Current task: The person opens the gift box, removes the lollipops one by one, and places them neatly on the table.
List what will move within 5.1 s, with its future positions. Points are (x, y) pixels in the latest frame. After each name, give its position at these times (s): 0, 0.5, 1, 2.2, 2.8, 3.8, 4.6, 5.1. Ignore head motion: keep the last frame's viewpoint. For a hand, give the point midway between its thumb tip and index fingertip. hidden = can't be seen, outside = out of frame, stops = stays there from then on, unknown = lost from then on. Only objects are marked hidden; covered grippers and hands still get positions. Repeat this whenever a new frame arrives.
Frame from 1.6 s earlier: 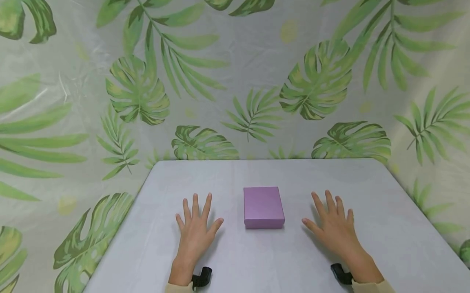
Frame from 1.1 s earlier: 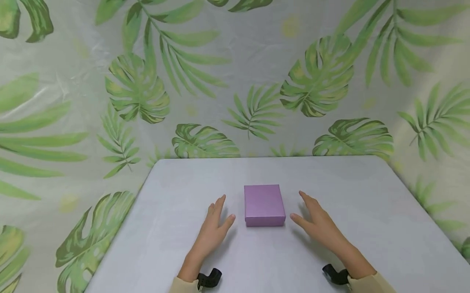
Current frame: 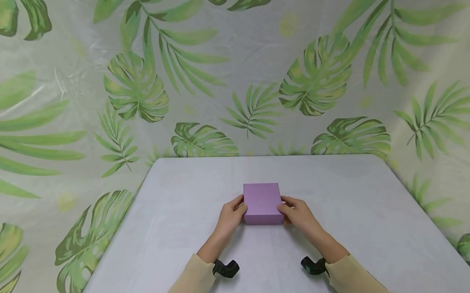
purple gift box lid: (263, 201) (263, 199) (261, 194) (224, 180) (206, 191) (202, 207) stops
left hand: (248, 198) (248, 196) (246, 192) (209, 181) (190, 186) (189, 199) (183, 196) (204, 192)
right hand: (281, 200) (282, 199) (281, 193) (245, 180) (226, 192) (215, 213) (215, 209) (226, 202)

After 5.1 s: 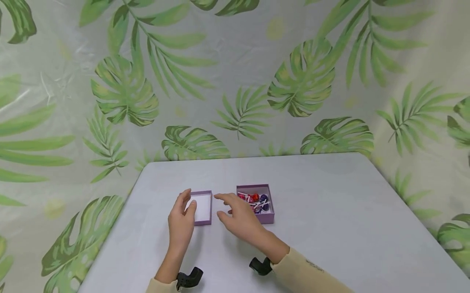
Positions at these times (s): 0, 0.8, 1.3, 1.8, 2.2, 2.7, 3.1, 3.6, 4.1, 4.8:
purple lollipop: (258, 209) (258, 209) (258, 209) (258, 209) (257, 209) (257, 209) (260, 207) (268, 199) (277, 187) (278, 191)
left hand: (197, 193) (234, 196) (241, 199) stops
right hand: (219, 203) (263, 189) (265, 196) (265, 202) (264, 206) (264, 204) (267, 199) (277, 190) (287, 181) (290, 184)

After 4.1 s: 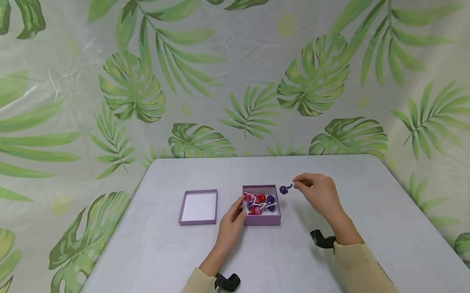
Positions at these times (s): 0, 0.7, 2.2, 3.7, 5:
right hand: (296, 182) (298, 186) (300, 195) (303, 188) (266, 202)

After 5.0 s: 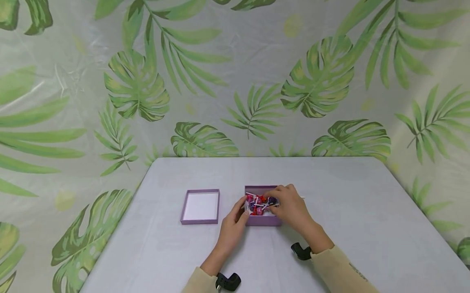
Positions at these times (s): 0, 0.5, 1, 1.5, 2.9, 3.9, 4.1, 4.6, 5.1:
purple lollipop: (272, 201) (272, 201) (273, 203) hidden (279, 188) (286, 197) (287, 200) (287, 205) (288, 204)
right hand: (268, 202) (267, 206) (267, 208) (269, 198) (290, 180) (297, 188) (297, 190) (297, 194) (302, 197)

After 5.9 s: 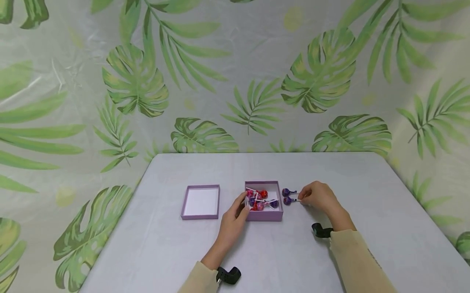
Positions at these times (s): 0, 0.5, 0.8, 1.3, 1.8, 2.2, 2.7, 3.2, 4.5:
right hand: (302, 200) (305, 198) (306, 194) (300, 191) (279, 193) (273, 198) (272, 200) (273, 200) (270, 196)

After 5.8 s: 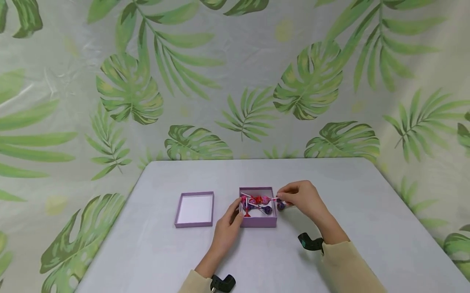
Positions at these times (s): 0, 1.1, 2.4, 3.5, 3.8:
pink lollipop: (267, 200) (283, 207) (284, 215) stops
right hand: (280, 194) (298, 201) (299, 213) stops

